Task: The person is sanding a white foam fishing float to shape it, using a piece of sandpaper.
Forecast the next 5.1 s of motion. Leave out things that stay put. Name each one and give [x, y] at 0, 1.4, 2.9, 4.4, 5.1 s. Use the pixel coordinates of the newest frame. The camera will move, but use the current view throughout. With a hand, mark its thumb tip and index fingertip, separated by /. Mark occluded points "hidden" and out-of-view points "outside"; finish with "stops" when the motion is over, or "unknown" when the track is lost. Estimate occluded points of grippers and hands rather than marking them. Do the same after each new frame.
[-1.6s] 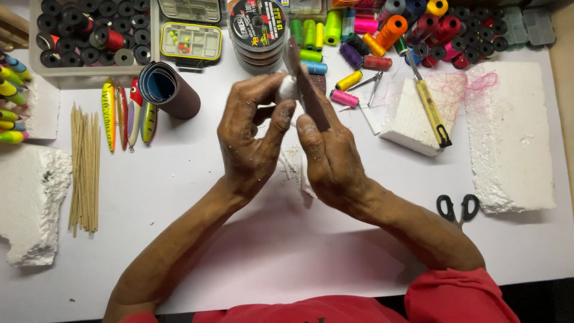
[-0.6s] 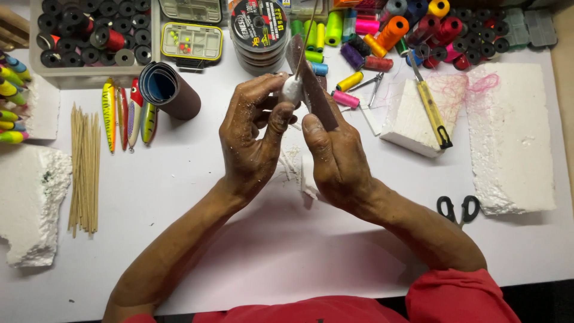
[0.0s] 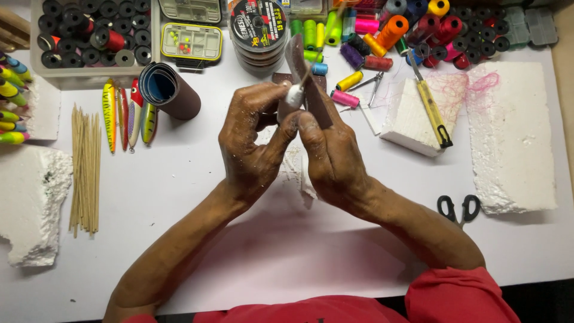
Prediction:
white foam fishing float on a wooden skewer: [292, 98] [292, 96] [283, 89] [306, 103] [290, 94]
brown sandpaper piece with blue backing: [306, 81] [306, 84] [299, 89] [311, 69] [307, 82]
left hand: [297, 116]/[286, 91] [286, 111]/[285, 83] [282, 101]/[276, 75] [305, 121]/[300, 92] [295, 110]/[286, 86]
right hand: [306, 116]/[302, 68] [304, 123]/[304, 68] [299, 128]/[295, 78] [316, 105]/[308, 65] [305, 124]/[304, 72]

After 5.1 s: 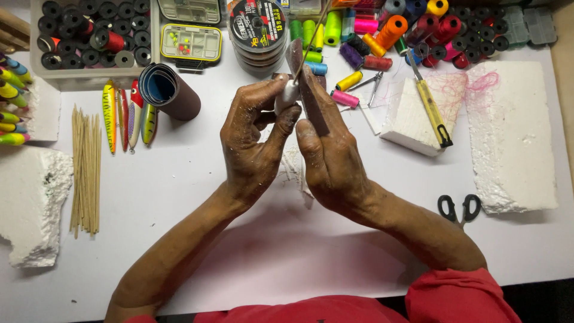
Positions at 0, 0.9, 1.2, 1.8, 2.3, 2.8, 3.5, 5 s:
white foam fishing float on a wooden skewer: [288, 94] [281, 92] [284, 95] [276, 95] [273, 91] [275, 105] [277, 100] [270, 109]
brown sandpaper piece with blue backing: [305, 83] [300, 74] [298, 72] [299, 83] [369, 64] [281, 92] [292, 73] [280, 90]
left hand: [294, 110]/[284, 87] [289, 108]/[276, 82] [283, 108]/[277, 85] [283, 107]/[268, 85] [273, 100]/[261, 67] [282, 109]/[273, 78] [285, 103]/[278, 79] [283, 108]/[273, 84]
right hand: [304, 124]/[302, 73] [308, 109]/[295, 69] [319, 95]/[310, 64] [306, 114]/[307, 76] [379, 101]/[385, 81] [304, 123]/[300, 101] [309, 93]/[300, 76] [306, 104]/[286, 88]

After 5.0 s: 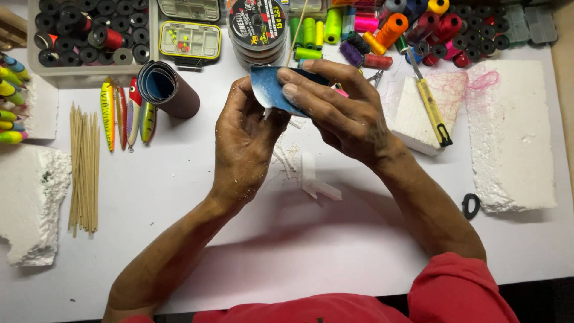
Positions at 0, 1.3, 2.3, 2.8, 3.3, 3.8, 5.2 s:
white foam fishing float on a wooden skewer: [272, 109] [274, 107] [275, 108] [280, 101] [281, 105] [268, 115] [299, 104]
brown sandpaper piece with blue backing: [283, 90] [295, 91] [298, 89] [307, 70] [300, 69] [305, 80] [307, 110]
left hand: [285, 108]/[275, 84] [270, 102]/[272, 75] [267, 96]/[285, 82] [272, 102]/[285, 78] [274, 104]/[283, 82] [259, 90]/[290, 105] [289, 97]/[309, 88]
right hand: [308, 104]/[288, 88] [321, 107]/[306, 86] [319, 107]/[309, 86] [328, 87]/[315, 66] [320, 90]/[309, 65] [310, 90]/[305, 70] [314, 77]/[301, 78]

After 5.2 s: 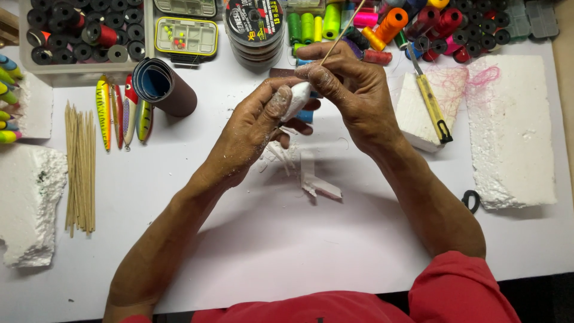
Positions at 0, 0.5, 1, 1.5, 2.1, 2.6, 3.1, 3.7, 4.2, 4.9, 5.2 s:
white foam fishing float on a wooden skewer: [297, 100] [294, 107] [285, 83] [307, 100] [317, 102] [296, 87] [280, 76] [278, 76] [280, 82] [286, 93] [285, 87]
brown sandpaper piece with blue backing: [304, 109] [304, 109] [304, 109] [304, 109] [304, 109] [304, 109] [289, 101] [303, 62] [300, 78] [296, 92] [297, 91]
left hand: [286, 92]/[307, 83] [268, 82]/[307, 94] [276, 86]/[290, 69] [298, 104]/[307, 95] [304, 111]/[322, 99] [291, 99]/[288, 59] [276, 86]/[275, 45] [274, 84]/[278, 48] [275, 89]/[281, 59] [281, 95]/[296, 70] [278, 92]/[294, 65]
right hand: [312, 72]/[299, 73] [310, 81]/[296, 79] [319, 61]/[294, 53] [334, 43]/[324, 52] [323, 45]/[319, 55] [320, 46]/[311, 46] [294, 115]/[295, 108] [327, 64]/[328, 68] [300, 91]/[298, 72] [304, 98]/[296, 83] [301, 96]/[296, 84]

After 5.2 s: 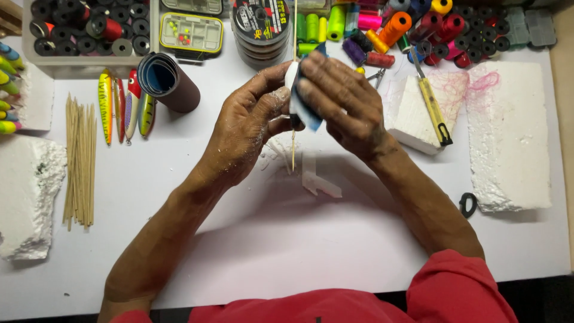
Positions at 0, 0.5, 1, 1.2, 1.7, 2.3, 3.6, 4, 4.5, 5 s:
brown sandpaper piece with blue backing: [309, 90] [316, 91] [319, 75] [315, 83] [314, 93] [323, 61] [330, 50] [301, 76] [316, 61] [315, 58]
left hand: [286, 91]/[302, 65] [284, 92]/[298, 62] [280, 92]/[300, 64] [284, 92]/[302, 63] [287, 96]/[301, 64] [294, 94]/[287, 53] [301, 102]/[303, 72] [293, 88]/[293, 57] [291, 92]/[295, 62] [295, 95]/[295, 65]
right hand: [307, 97]/[303, 84] [314, 91]/[310, 77] [328, 76]/[319, 55] [314, 84]/[309, 69] [305, 97]/[307, 86] [327, 60]/[311, 50] [335, 40]/[318, 33] [317, 88]/[300, 76] [329, 73]/[313, 48] [332, 67]/[312, 40]

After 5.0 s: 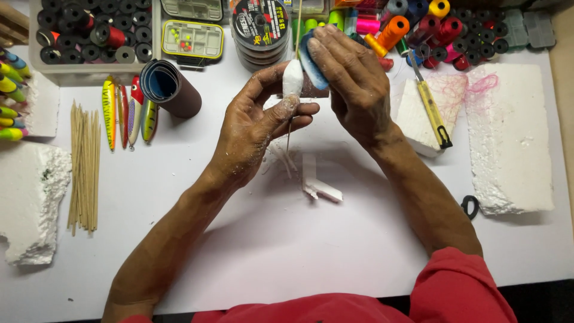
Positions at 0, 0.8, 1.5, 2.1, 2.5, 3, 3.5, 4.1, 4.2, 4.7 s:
white foam fishing float on a wooden skewer: [292, 83] [287, 85] [289, 83] [286, 81] [289, 81] [288, 83] [285, 84] [282, 77] [284, 77] [283, 83]
brown sandpaper piece with blue backing: [314, 61] [312, 78] [306, 74] [304, 73] [316, 64] [310, 64] [302, 75] [339, 54] [336, 61] [305, 70]
left hand: [294, 98]/[295, 68] [299, 101]/[290, 66] [290, 95]/[291, 59] [288, 94]/[286, 58] [291, 94]/[286, 57] [291, 96]/[287, 60] [290, 98]/[287, 61] [287, 92]/[281, 54] [289, 92]/[283, 55] [292, 99]/[284, 64]
right hand: [331, 70]/[311, 43] [318, 83]/[306, 68] [313, 75]/[302, 60] [311, 70]/[302, 57] [323, 69]/[312, 47] [318, 65]/[305, 47] [312, 74]/[300, 61] [335, 61]/[333, 39] [340, 81]/[335, 49] [312, 73]/[304, 53]

